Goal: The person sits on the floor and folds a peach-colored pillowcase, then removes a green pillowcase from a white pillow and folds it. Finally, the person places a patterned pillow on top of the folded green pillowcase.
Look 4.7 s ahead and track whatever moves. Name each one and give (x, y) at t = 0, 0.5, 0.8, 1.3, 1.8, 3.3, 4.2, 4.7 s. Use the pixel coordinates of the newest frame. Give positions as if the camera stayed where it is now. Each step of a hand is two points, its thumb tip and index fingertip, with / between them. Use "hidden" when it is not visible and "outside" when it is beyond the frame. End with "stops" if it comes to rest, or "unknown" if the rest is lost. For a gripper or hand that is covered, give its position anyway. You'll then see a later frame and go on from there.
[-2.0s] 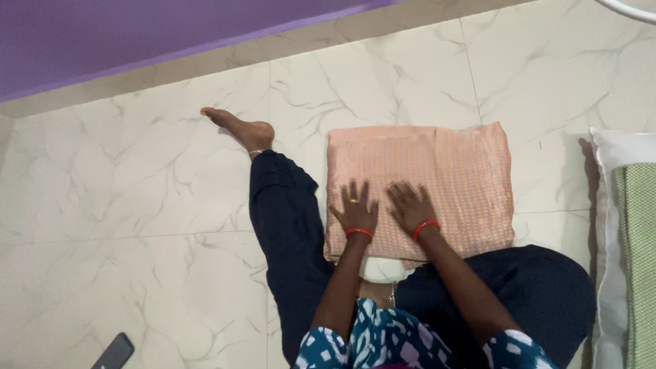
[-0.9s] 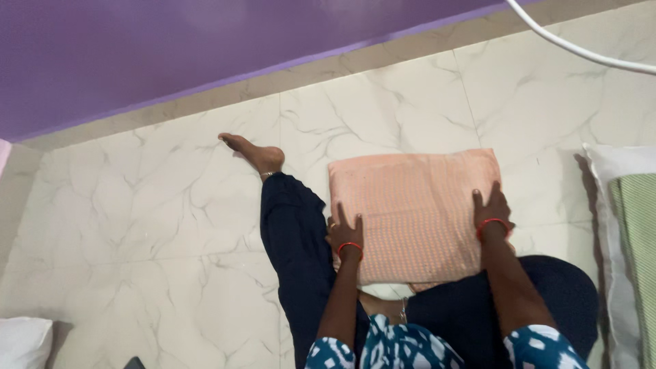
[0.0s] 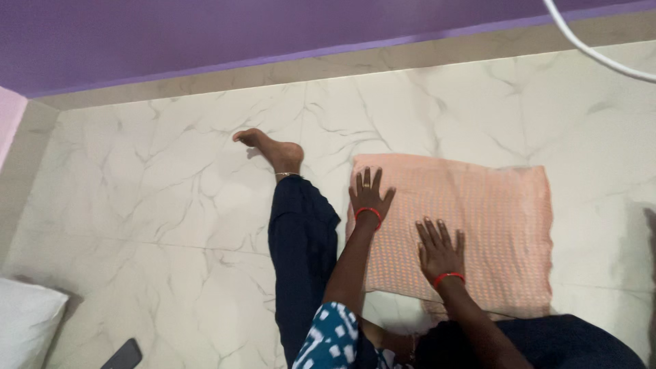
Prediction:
peach pillowcase: (453, 234) (449, 219) (446, 220) (455, 217) (453, 224) (447, 229) (441, 221) (443, 227)
left hand: (393, 189)/(379, 169) (395, 210)/(378, 189) (404, 249)/(393, 224) (388, 232)/(373, 212) (386, 233)/(374, 211) (431, 245)/(424, 227) (410, 229)/(413, 221) (426, 276)/(408, 254)
right hand: (421, 246)/(420, 223) (420, 230)/(420, 208) (414, 257)/(417, 234) (507, 213)/(523, 199) (538, 215)/(560, 215) (494, 221)/(518, 202) (488, 239)/(515, 214) (483, 254)/(508, 231)

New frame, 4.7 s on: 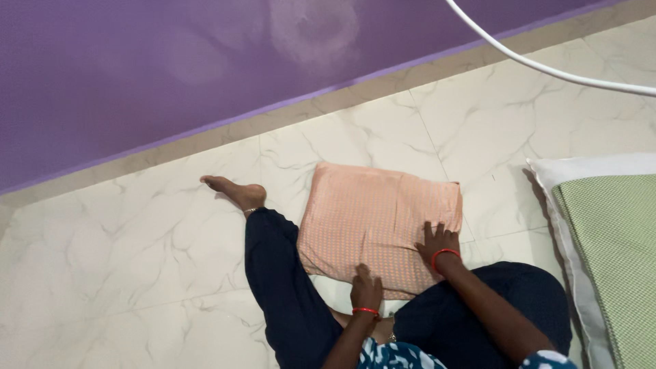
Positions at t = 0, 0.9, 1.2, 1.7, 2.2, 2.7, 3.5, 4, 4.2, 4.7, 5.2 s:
peach pillowcase: (381, 231) (366, 221) (372, 207) (360, 210) (355, 203) (359, 203) (380, 217) (387, 216) (387, 214) (375, 217) (378, 202)
left hand: (379, 276)/(361, 262) (384, 274)/(361, 252) (355, 254)/(340, 232) (352, 253)/(334, 238) (353, 221)/(341, 205) (356, 227)/(351, 210) (366, 261)/(355, 243) (369, 261)/(350, 246) (362, 256)/(346, 239) (332, 243)/(312, 232) (347, 246)/(346, 245)
right hand: (416, 243)/(428, 221) (427, 194)/(437, 179) (432, 218)/(446, 207) (390, 259)/(392, 260) (361, 282)/(358, 248) (391, 225)/(399, 225) (408, 275)/(415, 278) (395, 274)/(404, 284) (383, 271)/(387, 271) (426, 231)/(456, 221) (433, 222)/(434, 235)

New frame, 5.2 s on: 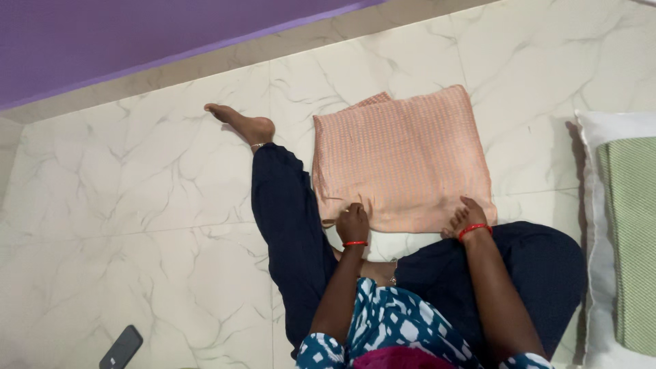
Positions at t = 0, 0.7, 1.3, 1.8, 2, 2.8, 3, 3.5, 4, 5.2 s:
left hand: (362, 209)/(360, 207) (317, 208)/(326, 204) (307, 205)/(315, 193) (321, 205)/(304, 208) (324, 202)/(314, 203) (326, 204)/(318, 196) (321, 207)/(315, 202) (325, 209)/(308, 203) (331, 207)/(311, 197) (326, 207)/(325, 210)
right hand: (460, 193)/(459, 206) (491, 180)/(476, 182) (491, 189)/(476, 183) (490, 191)/(514, 194) (483, 186)/(494, 192) (489, 189)/(486, 184) (493, 194)/(488, 188) (478, 199)/(486, 195) (472, 194)/(488, 192) (482, 186)/(484, 194)

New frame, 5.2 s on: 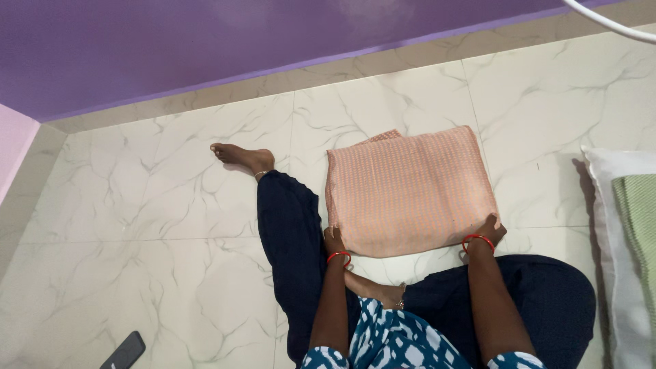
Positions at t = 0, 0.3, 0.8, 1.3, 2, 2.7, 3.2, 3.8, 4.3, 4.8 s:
left hand: (337, 220)/(335, 223) (348, 236)/(345, 229) (375, 278)/(364, 280) (390, 283)/(376, 285) (402, 280)/(389, 281) (397, 256)/(400, 238) (395, 260)/(391, 236) (386, 244)/(391, 243) (338, 231)/(331, 228) (333, 219)/(330, 215)
right hand: (495, 212)/(496, 220) (495, 214)/(498, 221) (489, 215)/(498, 227) (490, 220)/(497, 230) (489, 220)/(496, 230) (460, 212)/(487, 200) (396, 261)/(391, 258) (524, 254)/(512, 256) (465, 214)/(490, 208) (459, 215)/(495, 213)

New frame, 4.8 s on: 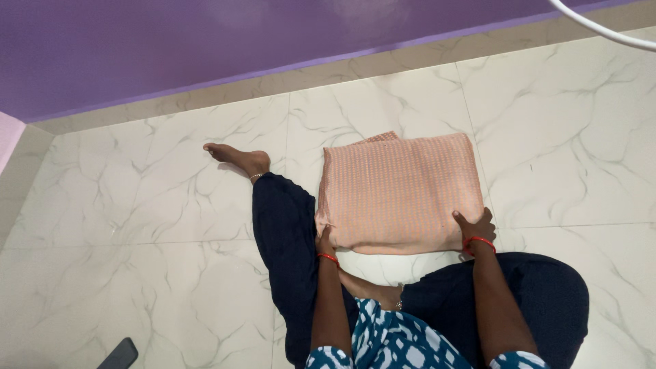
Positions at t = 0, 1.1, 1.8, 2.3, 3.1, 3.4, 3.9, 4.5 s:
peach pillowcase: (401, 195) (405, 209) (408, 199) (406, 226) (408, 224) (395, 226) (401, 235) (410, 208)
left hand: (329, 220)/(326, 216) (398, 231)/(391, 210) (354, 173)/(331, 160) (352, 203)/(328, 193) (404, 199)/(406, 176) (372, 174)/(360, 153) (348, 194)/(329, 184) (358, 223)/(341, 208)
right hand: (454, 212)/(489, 208) (399, 221)/(400, 202) (448, 168)/(465, 148) (445, 198)/(462, 180) (407, 198)/(404, 183) (412, 173)/(419, 154) (457, 185)/(475, 176) (421, 219)/(443, 200)

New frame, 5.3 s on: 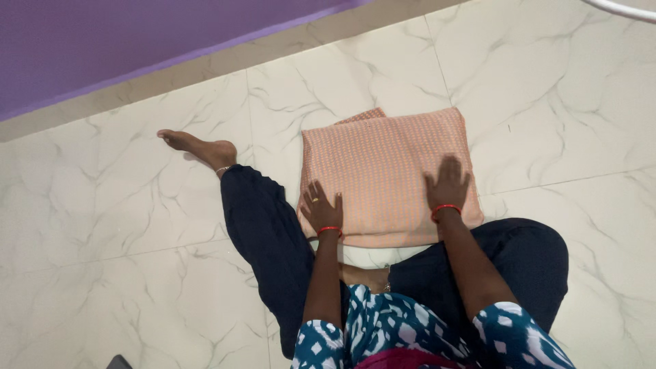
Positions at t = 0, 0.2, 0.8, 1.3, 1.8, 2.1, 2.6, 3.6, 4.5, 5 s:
peach pillowcase: (388, 179) (392, 184) (392, 181) (394, 180) (375, 188) (367, 185) (389, 142) stops
left hand: (340, 195)/(315, 181) (328, 210)/(305, 204) (321, 215)/(308, 214) (325, 217)/(330, 211) (308, 218)/(323, 200) (310, 211)/(327, 199) (359, 215)/(359, 208) (316, 216)/(291, 211) (410, 296)/(410, 289) (386, 269)/(369, 263)
right hand: (426, 173)/(447, 155) (450, 178)/(479, 174) (440, 202)/(475, 190) (471, 195)/(462, 198) (413, 222)/(411, 225) (401, 220)/(402, 223) (479, 185)/(491, 176) (405, 237)/(410, 211) (415, 282)/(423, 283) (412, 269)/(424, 271)

